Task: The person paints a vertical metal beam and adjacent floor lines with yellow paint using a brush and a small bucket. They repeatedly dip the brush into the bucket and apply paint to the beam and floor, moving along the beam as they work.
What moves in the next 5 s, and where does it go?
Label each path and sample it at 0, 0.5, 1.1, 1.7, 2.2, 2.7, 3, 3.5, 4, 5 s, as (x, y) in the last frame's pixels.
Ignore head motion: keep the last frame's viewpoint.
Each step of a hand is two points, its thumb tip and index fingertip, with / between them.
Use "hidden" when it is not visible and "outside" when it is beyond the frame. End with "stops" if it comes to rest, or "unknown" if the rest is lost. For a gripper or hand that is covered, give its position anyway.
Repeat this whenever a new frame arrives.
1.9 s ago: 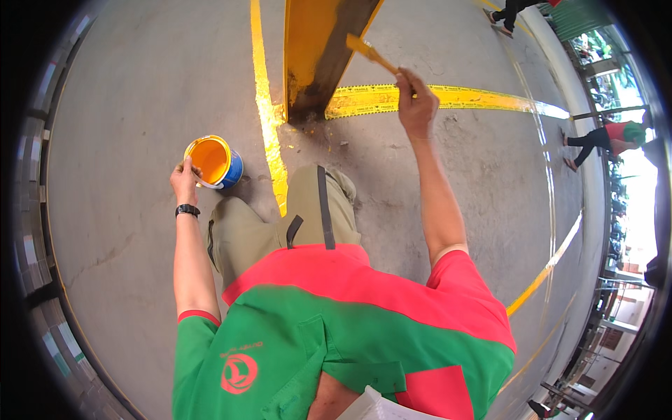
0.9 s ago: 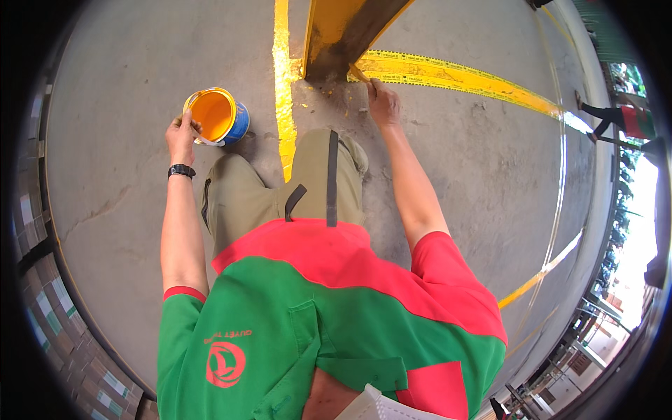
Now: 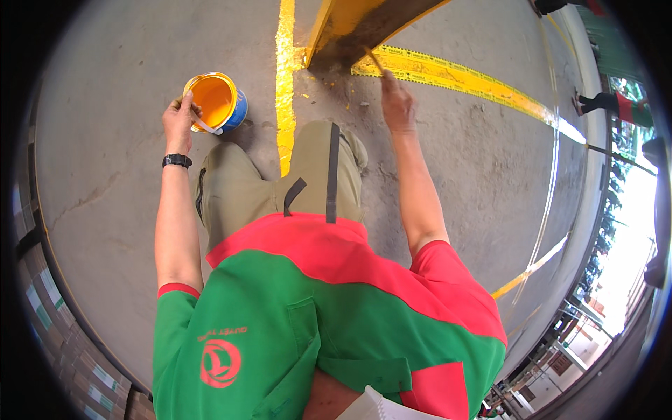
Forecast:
blue paint bucket: (216, 102) (216, 102) (238, 89) (297, 85) (307, 72) (291, 67) (244, 82) (208, 98) (208, 99) (221, 92)
yellow paintbrush: (375, 61) (363, 65) (245, 81) (295, 75) (333, 72) (394, 57) (371, 70) (382, 62) (365, 62) (344, 30)
left hand: (190, 91)/(193, 98) (190, 93)/(192, 100) (221, 63)/(222, 66) (292, 48)/(291, 51) (304, 33)/(300, 38) (268, 33)/(268, 37) (224, 59)/(224, 63) (186, 83)/(186, 87) (185, 85)/(186, 87) (193, 80)/(189, 84)
right hand: (387, 80)/(389, 69) (371, 79)/(374, 72) (264, 84)/(268, 79) (303, 75)/(307, 73) (371, 88)/(359, 92) (406, 80)/(413, 72) (381, 85)/(385, 78) (390, 85)/(393, 76) (370, 81)/(373, 74) (353, 48)/(355, 32)

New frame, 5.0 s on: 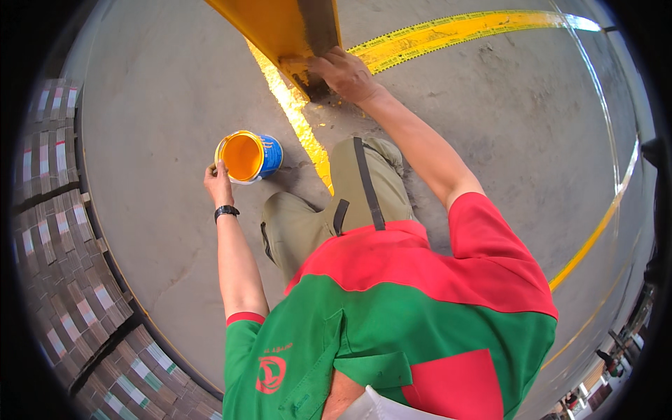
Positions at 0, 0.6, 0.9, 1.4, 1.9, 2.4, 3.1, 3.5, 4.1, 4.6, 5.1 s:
blue paint bucket: (249, 156) (249, 158) (249, 158) (252, 155) (254, 154) (255, 153) (273, 130) (286, 124) (283, 112) (278, 113) (257, 147)
yellow paintbrush: (298, 63) (326, 91) (312, 78) (315, 89) (320, 86) (315, 90) (276, 129) (282, 119) (302, 112) (327, 72) (320, 72)
left hand: (220, 159)/(220, 162) (218, 172)/(220, 174) (218, 174)/(217, 176) (221, 157)/(222, 157) (225, 160)/(226, 161) (225, 159)/(227, 159) (248, 125)/(250, 126) (266, 109)/(268, 109) (255, 101)/(256, 102) (240, 105)/(242, 106) (225, 145)/(227, 144)
right hand: (317, 71)/(307, 59) (340, 91)/(334, 93) (322, 73)/(321, 74) (323, 89)/(324, 88) (329, 90)/(327, 88) (325, 88)/(324, 84) (283, 126)/(287, 124) (289, 122)/(294, 119) (334, 93)/(330, 106) (349, 68)/(343, 74) (339, 68)/(331, 73)

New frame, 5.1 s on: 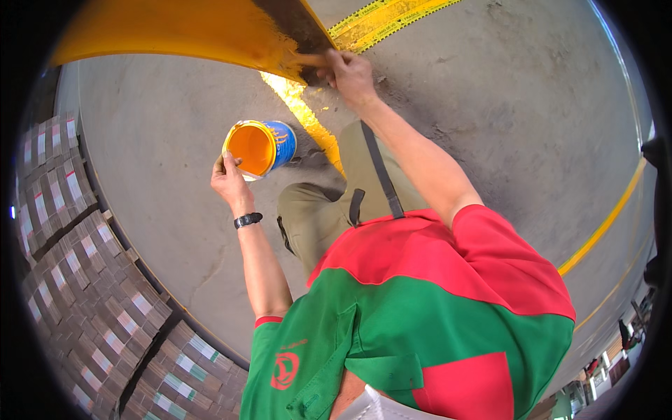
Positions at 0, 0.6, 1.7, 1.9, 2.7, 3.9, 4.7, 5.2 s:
blue paint bucket: (259, 148) (255, 161) stops
yellow paintbrush: (309, 60) (298, 57) (308, 68) (310, 77) (302, 73) (328, 69) (317, 68) (320, 67)
left hand: (226, 153)/(229, 151) (223, 172)/(224, 170) (223, 191)/(227, 191) (225, 187)/(228, 188) (227, 187)/(230, 189) (227, 185)/(229, 186) stops
right hand: (329, 52)/(321, 58) (326, 59)/(324, 55) (327, 70)/(327, 67) (319, 74)/(320, 72) (312, 72)/(313, 68) (340, 69)/(336, 69) stops

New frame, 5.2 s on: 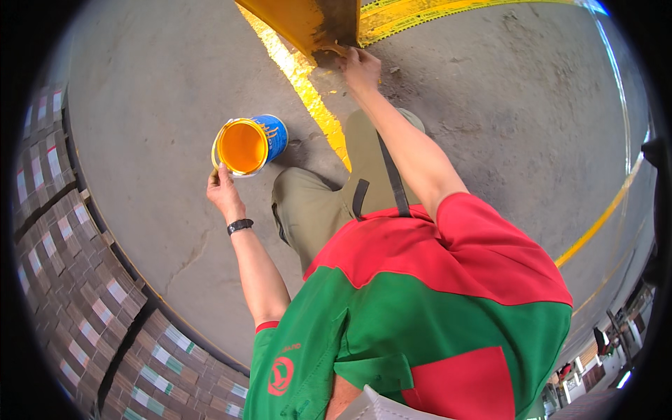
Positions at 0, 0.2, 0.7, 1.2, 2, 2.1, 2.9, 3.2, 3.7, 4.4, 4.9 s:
blue paint bucket: (251, 144) (251, 144) (251, 141) (255, 131) (258, 131) (258, 130) (261, 125) (265, 119) (277, 118) (271, 115) (268, 107)
yellow paintbrush: (335, 48) (342, 54) (333, 55) (327, 55) (352, 48) (351, 47) (256, 120) (264, 117) (281, 112) (308, 77) (342, 23)
left hand: (221, 164)/(223, 164) (221, 163)/(223, 163) (222, 149)/(223, 149) (219, 143)/(221, 143) (227, 140)/(230, 141) (227, 139)/(229, 141) (244, 120)/(247, 122) (250, 109)/(253, 108) (239, 108)/(245, 111) (229, 102)/(230, 99) (222, 112)/(225, 112)
right hand: (353, 52)/(345, 51) (352, 55)/(347, 56) (348, 53)/(344, 55) (343, 54)/(338, 57) (366, 49)/(362, 51) (365, 48)/(361, 50) (276, 115)/(281, 111) (280, 110)/(287, 108) (306, 112)/(305, 103) (363, 74)/(351, 80) (374, 43)/(369, 37)

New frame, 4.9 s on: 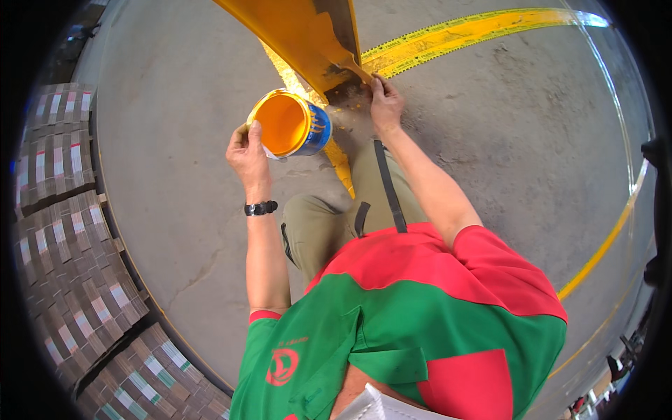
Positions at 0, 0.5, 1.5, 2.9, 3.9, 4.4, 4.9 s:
blue paint bucket: (290, 124) (270, 158) (267, 167) (255, 119) stops
yellow paintbrush: (350, 63) (354, 44) (346, 70) (348, 82) (363, 86) (353, 78) (355, 77)
left hand: (255, 123)/(257, 124) (249, 156)/(250, 158) (236, 183)/(238, 183) (230, 110)/(230, 112) (232, 115)/(235, 118) stops
right hand: (374, 79)/(370, 75) (378, 60)/(369, 54) (367, 83)/(359, 80) (362, 93)/(358, 91) (369, 88)/(372, 90) (363, 78)/(365, 81) (363, 80)/(362, 83)

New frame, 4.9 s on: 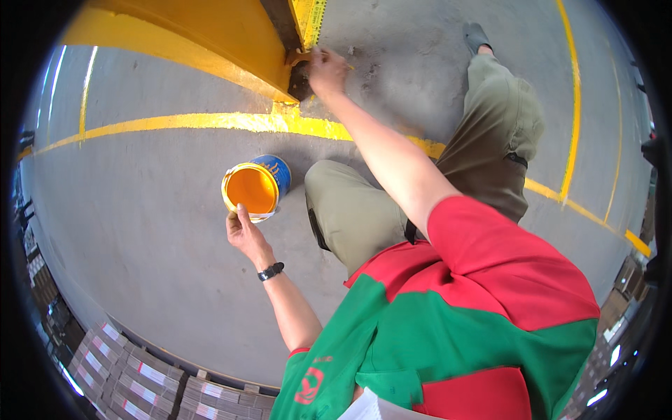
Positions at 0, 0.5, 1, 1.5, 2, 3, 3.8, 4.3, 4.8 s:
blue paint bucket: (256, 188) (259, 186) (266, 169) (298, 193) (284, 196) (273, 152) (259, 165) (253, 181) (251, 188)
yellow paintbrush: (301, 58) (328, 55) (292, 128) (277, 158) (263, 171) (291, 100) (315, 47) (303, 66) (300, 82)
left hand: (239, 205)/(242, 207) (232, 200)/(235, 199) (228, 178)/(230, 173) (235, 171)/(240, 164) (182, 197)/(185, 188) (223, 158)/(223, 155) (233, 184)/(232, 184) (226, 203)/(226, 203) (226, 213)/(227, 213)
right hand: (313, 52)/(311, 56) (342, 48)/(338, 52) (315, 92)/(309, 101) (283, 163)/(275, 156) (248, 174)/(233, 152) (329, 63)/(320, 86) (328, 40)/(327, 36) (307, 61)/(308, 58) (306, 72)/(307, 72)

